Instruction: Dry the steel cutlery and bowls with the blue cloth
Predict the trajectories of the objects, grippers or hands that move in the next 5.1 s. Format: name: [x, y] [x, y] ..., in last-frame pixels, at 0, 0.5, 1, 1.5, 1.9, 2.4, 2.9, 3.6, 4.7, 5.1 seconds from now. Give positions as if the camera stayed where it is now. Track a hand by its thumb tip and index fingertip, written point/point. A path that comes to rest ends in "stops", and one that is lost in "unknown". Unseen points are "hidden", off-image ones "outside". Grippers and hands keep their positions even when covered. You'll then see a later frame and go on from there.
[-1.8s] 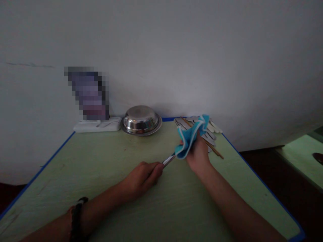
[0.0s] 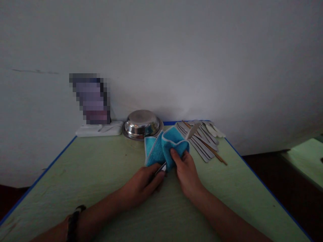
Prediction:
blue cloth: [166, 147] [193, 136] [168, 146] [200, 130] [174, 145] [192, 133] [171, 147] [202, 133] [195, 145] [196, 144]
steel table knife: [169, 161] [181, 154] [174, 157] [176, 158] [174, 156] [170, 152] [168, 164] [176, 158] [173, 167] [173, 166]
left hand: [166, 174]/[162, 184] [161, 167]/[170, 156] [163, 173]/[170, 162] [160, 174]/[169, 163] [159, 168]/[165, 158] [153, 163]/[160, 155] [161, 174]/[168, 162] [158, 168]/[163, 164] [165, 176]/[158, 185] [163, 176]/[155, 187]
right hand: [173, 149]/[171, 146] [203, 135]/[202, 129] [179, 146]/[174, 145] [211, 132]/[208, 129] [187, 142]/[182, 142] [206, 131]/[200, 131] [181, 146]/[178, 148] [210, 132]/[207, 130] [203, 135]/[201, 137] [200, 138]/[197, 141]

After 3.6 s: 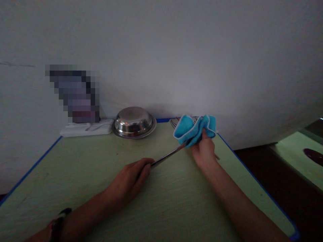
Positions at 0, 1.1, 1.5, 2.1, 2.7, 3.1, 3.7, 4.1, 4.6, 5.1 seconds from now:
blue cloth: [194, 129] [187, 142] [188, 141] [186, 141] [164, 152] [198, 134] [159, 173] stops
steel table knife: [168, 156] [166, 164] [165, 163] [164, 163] [166, 162] [168, 161] [148, 133] [167, 137] [190, 126] [182, 129]
left hand: [150, 166]/[155, 162] [157, 174]/[151, 184] [155, 174]/[148, 185] [154, 174]/[147, 186] [150, 176]/[146, 185] [155, 174]/[147, 187] [137, 157]/[138, 168] [154, 172]/[155, 176] [155, 171]/[161, 168] [154, 171]/[160, 169]
right hand: [202, 128]/[199, 127] [195, 131]/[193, 134] [192, 134]/[190, 138] [191, 134]/[189, 138] [171, 143]/[166, 141] [204, 128]/[203, 128] [164, 156]/[164, 154] [164, 145]/[157, 150] [187, 127]/[188, 129] [180, 133]/[181, 126]

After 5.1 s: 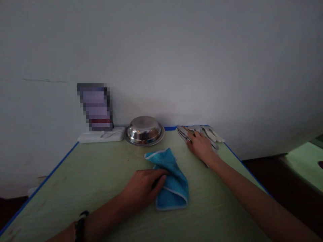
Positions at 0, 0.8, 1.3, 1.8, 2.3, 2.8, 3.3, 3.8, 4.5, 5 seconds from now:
blue cloth: [171, 180] [170, 177] [181, 139] [181, 141] [176, 126] [173, 136] [177, 125] [172, 137] [179, 134] [179, 124]
steel bowl: [145, 130] [146, 132] [145, 134] [156, 135] [164, 136] [157, 141] [166, 119] [170, 151] [164, 138] [166, 120]
left hand: [165, 178]/[170, 176] [148, 147]/[149, 123] [132, 137]/[141, 122] [138, 125]/[149, 115] [157, 120]/[159, 126] [151, 127]/[147, 129] [151, 113]/[149, 126] [162, 135]/[160, 138] [155, 127]/[154, 131] [152, 113]/[147, 128]
right hand: [188, 141]/[188, 134] [173, 153]/[171, 153] [186, 122]/[186, 121] [187, 112]/[181, 112] [177, 116]/[180, 105] [171, 131]/[168, 131] [181, 116]/[178, 116] [177, 134]/[169, 133] [176, 130]/[174, 130] [184, 115]/[179, 116]

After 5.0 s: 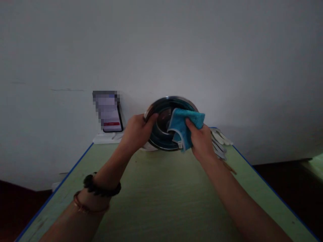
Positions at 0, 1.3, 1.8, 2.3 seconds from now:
blue cloth: [184, 127] [184, 144] [178, 136] [184, 133]
steel bowl: [171, 123] [170, 144] [171, 125] [176, 133]
left hand: [157, 116]/[153, 131] [174, 124]/[176, 122] [159, 118]/[158, 112] [168, 112]/[170, 109]
right hand: [188, 119]/[184, 119] [184, 125]/[187, 121] [191, 122]/[193, 121] [197, 115]/[201, 114]

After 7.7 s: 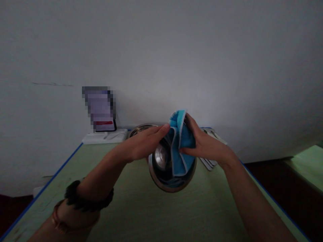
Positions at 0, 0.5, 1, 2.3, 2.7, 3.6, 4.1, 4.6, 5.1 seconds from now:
blue cloth: [181, 142] [177, 141] [180, 130] [177, 135] [176, 132] [179, 128] [186, 129] [173, 137] [184, 125]
steel bowl: [172, 160] [171, 162] [174, 107] [168, 160] [170, 122] [173, 117] [169, 143] [172, 161] [178, 110]
left hand: [171, 126]/[179, 135] [176, 139]/[182, 138] [165, 118]/[157, 93] [168, 142]/[172, 142] [161, 114]/[164, 103] [161, 117]/[161, 107] [164, 136]/[163, 127] [167, 144]/[171, 144] [164, 119]/[167, 117]
right hand: [179, 150]/[180, 113] [173, 138]/[178, 134] [178, 125]/[173, 129] [174, 140]/[176, 136] [174, 132]/[171, 124] [179, 127]/[176, 122] [185, 136]/[180, 132] [179, 140]/[175, 134] [181, 123]/[179, 116]

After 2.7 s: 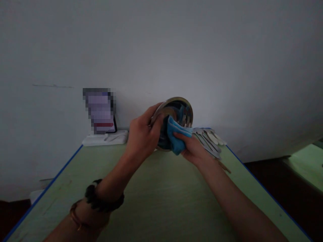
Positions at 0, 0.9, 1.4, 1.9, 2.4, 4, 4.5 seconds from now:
blue cloth: [177, 133] [181, 129] [187, 130] [175, 138] [186, 126] [186, 132] [193, 117]
steel bowl: [172, 123] [175, 119] [171, 144] [175, 162] [180, 111] [174, 149] [173, 134]
left hand: [164, 115]/[166, 104] [163, 118]/[163, 109] [166, 137]/[165, 128] [169, 145]/[173, 145] [166, 120]/[169, 118] [175, 146]/[175, 130] [164, 129]/[171, 129]
right hand: [175, 133]/[172, 125] [180, 128]/[178, 123] [186, 137]/[182, 133] [181, 141]/[177, 135] [183, 124]/[180, 118] [189, 138]/[184, 136] [189, 123]/[187, 121]

